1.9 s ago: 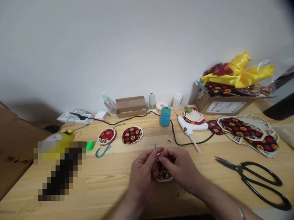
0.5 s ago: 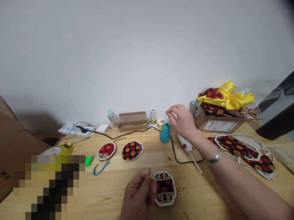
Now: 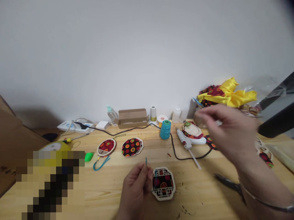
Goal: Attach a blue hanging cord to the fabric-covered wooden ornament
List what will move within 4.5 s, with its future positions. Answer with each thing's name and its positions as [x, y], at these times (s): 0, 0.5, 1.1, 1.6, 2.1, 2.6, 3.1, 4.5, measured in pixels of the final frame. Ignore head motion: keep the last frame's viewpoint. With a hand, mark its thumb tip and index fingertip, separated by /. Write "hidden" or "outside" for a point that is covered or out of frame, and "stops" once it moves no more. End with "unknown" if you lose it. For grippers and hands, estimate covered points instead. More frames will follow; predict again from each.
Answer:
blue cord: [147, 163] [162, 165] [164, 169] [172, 168] [173, 161] [168, 178] [165, 179] [164, 208]
left hand: [151, 165]/[149, 172] [162, 168]/[164, 178] [167, 171]/[169, 184] [169, 174]/[174, 178] [157, 167]/[157, 155] [169, 175]/[177, 195] [167, 175]/[170, 182] [169, 180]/[170, 189]
right hand: [199, 118]/[193, 117] [170, 164]/[165, 163] [165, 169]/[166, 175] [176, 158]/[174, 162] [190, 151]/[190, 156] [176, 180]/[175, 187] outside [171, 181]/[157, 162]

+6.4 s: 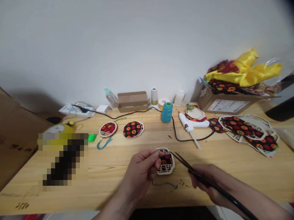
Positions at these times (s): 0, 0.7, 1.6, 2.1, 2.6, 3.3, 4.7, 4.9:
large black scissors: [209, 182] [196, 178] [193, 175] [212, 186] [223, 163] [234, 168] stops
left hand: [161, 152]/[163, 156] [167, 157]/[170, 165] [165, 156]/[167, 163] [151, 144]/[157, 150] [146, 141]/[166, 152] [149, 146]/[171, 148] [160, 154]/[164, 153] [160, 153]/[163, 154]
right hand: [205, 194]/[198, 188] [182, 184]/[191, 184] [182, 186]/[191, 187] [217, 195]/[214, 190] [204, 160]/[205, 163] [165, 162]/[165, 166] [180, 145]/[177, 147] [179, 151]/[175, 154]

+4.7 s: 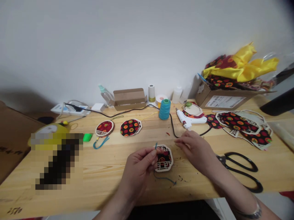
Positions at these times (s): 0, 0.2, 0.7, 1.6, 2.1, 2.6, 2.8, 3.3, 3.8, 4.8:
blue cord: [158, 177] [158, 177] [158, 177] [156, 143] [163, 172] [163, 173] stops
left hand: [158, 151]/[162, 150] [158, 151]/[162, 152] [160, 151]/[163, 153] [160, 145]/[162, 148] [164, 149]/[168, 153] [165, 150]/[169, 154] [166, 151]/[171, 156] [166, 152]/[169, 157] [165, 152]/[168, 155] [167, 151]/[170, 157]
right hand: [178, 142]/[175, 144] [177, 148]/[173, 151] [175, 144]/[175, 147] [169, 158]/[163, 162] [165, 146]/[163, 149] [166, 146]/[167, 153] [167, 144]/[168, 150] [165, 145]/[167, 151] [168, 141]/[166, 152] [163, 146]/[168, 151]

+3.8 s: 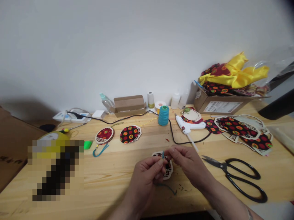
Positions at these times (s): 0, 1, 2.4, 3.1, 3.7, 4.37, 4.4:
blue cord: [163, 183] [164, 184] [136, 146] [153, 150] [154, 143] [159, 169] [158, 169]
left hand: [164, 159]/[168, 163] [167, 159]/[169, 165] [119, 145]/[120, 148] [156, 152]/[160, 158] [148, 148]/[149, 140] [159, 154]/[163, 159] [159, 154]/[162, 158]
right hand: [167, 149]/[165, 159] [162, 154]/[167, 159] [156, 144]/[151, 148] [152, 150]/[155, 153] [163, 125]/[167, 131] [164, 193]/[161, 200] [163, 195]/[160, 202]

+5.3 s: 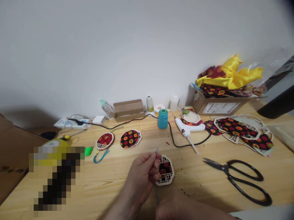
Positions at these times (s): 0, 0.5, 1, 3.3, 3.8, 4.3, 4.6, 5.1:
blue cord: [156, 188] [153, 190] [152, 188] [154, 195] [156, 202] [156, 205] stops
large black scissors: [234, 172] [234, 172] [234, 172] [234, 174] [214, 192] [196, 194] [194, 193] [194, 192]
left hand: [159, 153]/[161, 157] [160, 154]/[158, 163] [160, 155]/[161, 161] [160, 159]/[162, 163] [161, 161]/[165, 164] [166, 167]/[169, 171] [166, 168]/[170, 175] [167, 169]/[170, 177]

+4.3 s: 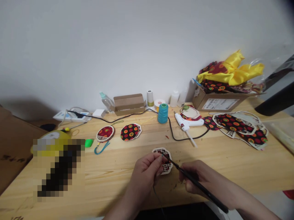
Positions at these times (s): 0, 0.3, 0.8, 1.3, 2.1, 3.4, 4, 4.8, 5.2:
blue cord: [155, 191] [155, 192] [155, 192] [155, 192] [152, 188] [155, 197] [153, 194] [162, 153] [160, 133]
large black scissors: [193, 180] [192, 178] [191, 177] [190, 176] [244, 172] [243, 165] stops
left hand: [166, 157]/[168, 161] [166, 158]/[169, 165] [166, 159]/[169, 166] [165, 159]/[168, 166] [152, 150]/[155, 154] [163, 158]/[169, 157] [161, 157]/[162, 164] [168, 144]/[168, 152] [163, 131]/[162, 138]
right hand: [183, 189]/[188, 187] [181, 187]/[185, 184] [180, 183]/[188, 187] [180, 181]/[189, 185] [242, 171]/[244, 172] [165, 152]/[167, 158] [178, 158]/[177, 160] [175, 145]/[171, 149] [166, 125]/[164, 129]

